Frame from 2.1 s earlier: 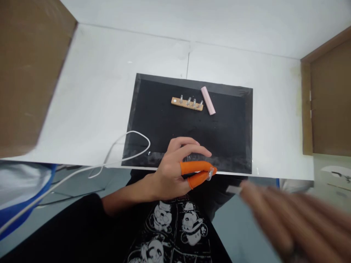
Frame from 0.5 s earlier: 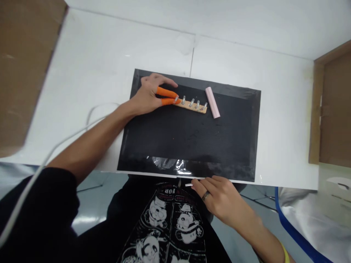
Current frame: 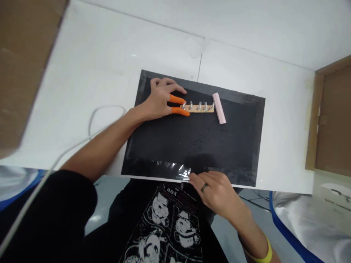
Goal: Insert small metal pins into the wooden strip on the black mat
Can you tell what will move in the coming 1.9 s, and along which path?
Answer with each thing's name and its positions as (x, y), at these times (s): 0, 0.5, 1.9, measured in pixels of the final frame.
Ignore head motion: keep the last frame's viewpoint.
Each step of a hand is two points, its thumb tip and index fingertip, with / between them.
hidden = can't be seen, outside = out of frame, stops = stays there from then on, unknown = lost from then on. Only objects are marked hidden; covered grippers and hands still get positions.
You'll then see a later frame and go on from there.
thin flat metal tool: (186, 179) (195, 172) (202, 212)
left hand: (188, 113)/(185, 104) (186, 115)/(186, 99) (185, 109)/(183, 97)
right hand: (196, 179)/(191, 180) (196, 173)/(189, 177) (200, 223)/(187, 217)

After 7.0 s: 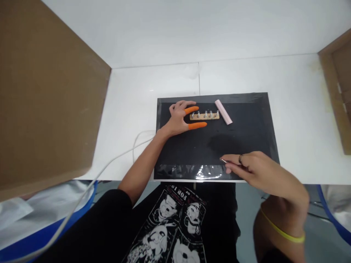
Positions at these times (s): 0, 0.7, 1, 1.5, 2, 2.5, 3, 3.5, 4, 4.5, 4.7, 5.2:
small metal pin with clear tip: (199, 114) (199, 114) (199, 114) (199, 114) (202, 110) (200, 106) (191, 97) (190, 99) (191, 100) (193, 100) (194, 101) (192, 99)
thin flat metal tool: hidden (225, 165) (220, 158) (218, 157) (218, 157) (221, 155) (223, 155) (225, 151) (225, 150) (226, 150) (222, 150) (213, 97)
left hand: (203, 125)/(199, 111) (203, 121)/(202, 113) (202, 119)/(202, 113) (202, 114)/(201, 110) (200, 110)/(202, 108) (197, 106)/(198, 106) (191, 99)/(191, 98) (191, 101)/(189, 100) (193, 103)/(193, 103) (194, 104)/(190, 104) (196, 104)/(191, 103) (193, 102)/(192, 102)

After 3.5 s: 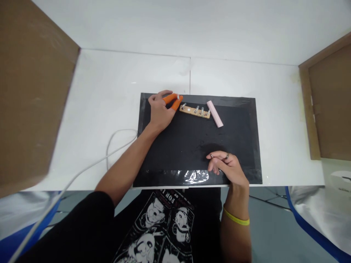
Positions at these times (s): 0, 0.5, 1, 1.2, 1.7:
thin flat metal tool: (212, 156) (212, 155) (213, 155) (209, 155) (204, 98)
right hand: (212, 159)/(207, 159) (213, 158)/(208, 158) (213, 157)/(208, 157) (211, 157)/(205, 157) (199, 106)/(195, 102)

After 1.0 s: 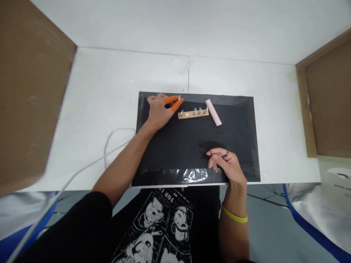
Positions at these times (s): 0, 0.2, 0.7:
thin flat metal tool: (212, 153) (207, 153) (202, 97)
right hand: (212, 155)/(206, 155) (209, 156)/(204, 156) (197, 104)/(194, 100)

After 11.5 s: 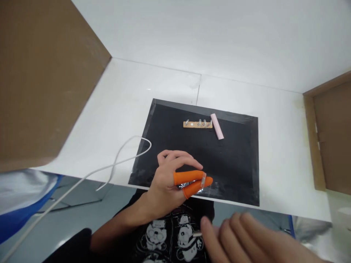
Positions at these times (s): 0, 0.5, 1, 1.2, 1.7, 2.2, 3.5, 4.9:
small metal pin with clear tip: (203, 182) (204, 177) (203, 163) (202, 160) (196, 124) (197, 125) (193, 121) (193, 121)
thin flat metal tool: (197, 235) (205, 220) (210, 209) (202, 203) (207, 162) (202, 157) (198, 157) (206, 146)
left hand: (207, 177)/(201, 170) (206, 173)/(202, 167) (205, 163)/(201, 157) (205, 158)/(201, 154) (194, 126)/(194, 125) (195, 125)/(194, 126) (191, 126)/(191, 120) (186, 170)/(181, 154)

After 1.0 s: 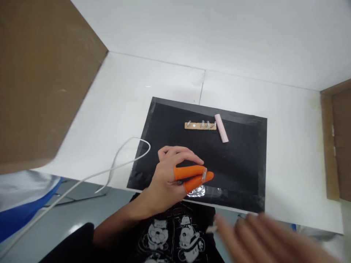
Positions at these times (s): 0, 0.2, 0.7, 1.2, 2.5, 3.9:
small metal pin with clear tip: (204, 175) (204, 171) (197, 126) (198, 126) (194, 122) (194, 122)
thin flat metal tool: (212, 229) (202, 224) (209, 170) (203, 161) (199, 162) (208, 148)
left hand: (207, 173)/(202, 167) (206, 167)/(203, 163) (195, 127)/(196, 126) (196, 126)/(196, 127) (193, 127)/(192, 121) (186, 174)/(181, 157)
right hand: (258, 232)/(223, 210) (246, 217)/(220, 199) (218, 169)/(212, 163) (208, 161)/(203, 158) (204, 164)/(201, 163) (210, 153)/(209, 152)

